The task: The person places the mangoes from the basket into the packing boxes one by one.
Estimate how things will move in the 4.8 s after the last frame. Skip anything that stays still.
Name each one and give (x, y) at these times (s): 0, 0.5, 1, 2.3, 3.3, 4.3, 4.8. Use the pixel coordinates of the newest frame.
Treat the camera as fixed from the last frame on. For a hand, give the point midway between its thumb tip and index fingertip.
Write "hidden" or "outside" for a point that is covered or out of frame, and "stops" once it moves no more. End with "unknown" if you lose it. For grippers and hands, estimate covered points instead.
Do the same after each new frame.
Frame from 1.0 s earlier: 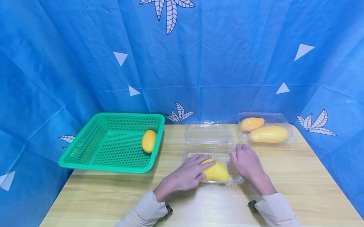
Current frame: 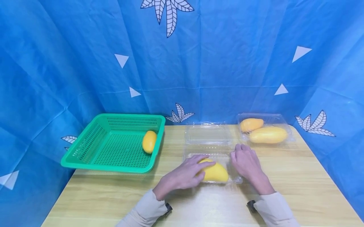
small orange-yellow mango: (150, 142) (150, 142) (150, 142) (150, 142) (149, 141) (145, 133) (146, 131)
left hand: (208, 169) (204, 167) (188, 139) (151, 124) (151, 137) (149, 129) (148, 127)

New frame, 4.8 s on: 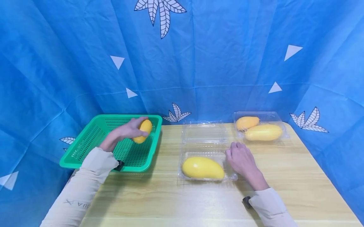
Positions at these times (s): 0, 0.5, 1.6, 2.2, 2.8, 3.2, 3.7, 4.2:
small orange-yellow mango: (143, 131) (144, 128) (149, 122) (151, 120) (167, 126) (179, 131) (186, 133) (195, 139)
left hand: (145, 127) (144, 122) (149, 120) (149, 119) (165, 126) (177, 131) (185, 134) (193, 139)

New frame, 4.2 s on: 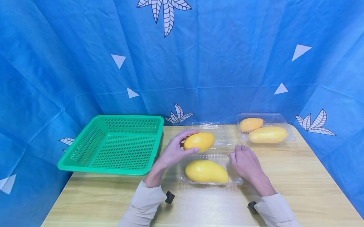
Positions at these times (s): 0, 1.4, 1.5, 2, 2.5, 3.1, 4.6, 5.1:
small orange-yellow mango: (199, 143) (215, 154) (215, 154) (215, 155) stops
left hand: (196, 141) (213, 150) (213, 150) (214, 151) (210, 152) (209, 154) (181, 133) (180, 135)

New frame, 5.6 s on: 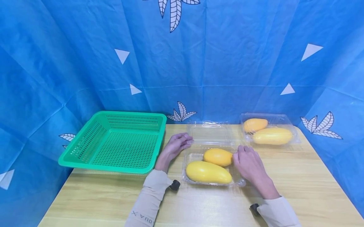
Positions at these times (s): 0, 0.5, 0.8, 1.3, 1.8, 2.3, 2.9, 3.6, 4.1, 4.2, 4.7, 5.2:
large yellow mango: (209, 173) (209, 173) (209, 173) (209, 173) (209, 173) (209, 173) (209, 173) (209, 173) (206, 166) (205, 165) (204, 160) (204, 159)
small orange-yellow mango: (218, 158) (218, 158) (218, 158) (218, 158) (218, 158) (218, 158) (218, 158) (218, 158) (215, 151) (214, 150) (214, 146) (215, 146)
clear plastic clamshell box: (213, 166) (213, 165) (213, 164) (213, 163) (212, 163) (211, 164) (211, 166) (211, 164) (209, 159) (209, 158) (209, 152) (208, 152)
left hand: (185, 136) (186, 133) (186, 131) (187, 128) (187, 128) (185, 130) (185, 132) (184, 130) (184, 126) (184, 126) (183, 128) (181, 136)
right hand: (236, 156) (236, 156) (236, 154) (235, 153) (235, 153) (233, 154) (233, 156) (233, 154) (231, 149) (231, 148) (229, 144) (229, 140)

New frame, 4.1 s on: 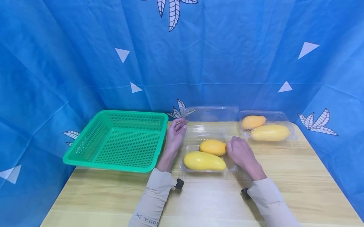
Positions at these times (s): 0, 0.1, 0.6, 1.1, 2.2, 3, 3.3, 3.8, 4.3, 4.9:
large yellow mango: (204, 161) (204, 160) (203, 156) (203, 155) (203, 155) (202, 152) (204, 153) (206, 146) stops
small orange-yellow mango: (213, 148) (213, 146) (213, 143) (214, 143) (214, 143) (213, 140) (214, 140) (215, 134) stops
clear plastic clamshell box: (208, 155) (208, 154) (208, 149) (207, 148) (208, 149) (205, 145) (205, 145) (204, 142) stops
left hand: (183, 123) (183, 123) (183, 125) (181, 133) (181, 140) (178, 139) (179, 139) (215, 164) (219, 158) (222, 155)
right hand: (229, 145) (229, 145) (227, 140) (227, 137) (232, 150) (229, 151) stops

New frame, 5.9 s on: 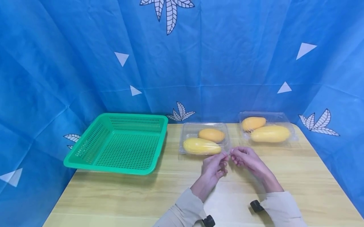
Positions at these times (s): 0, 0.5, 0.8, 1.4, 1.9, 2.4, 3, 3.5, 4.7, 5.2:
left hand: (225, 155) (226, 154) (227, 153) (227, 152) (226, 154) (217, 158) (184, 136) (182, 141) stops
right hand: (228, 154) (229, 153) (229, 152) (230, 152) (230, 150) (231, 148) (230, 147) (231, 147) (214, 154) (195, 152)

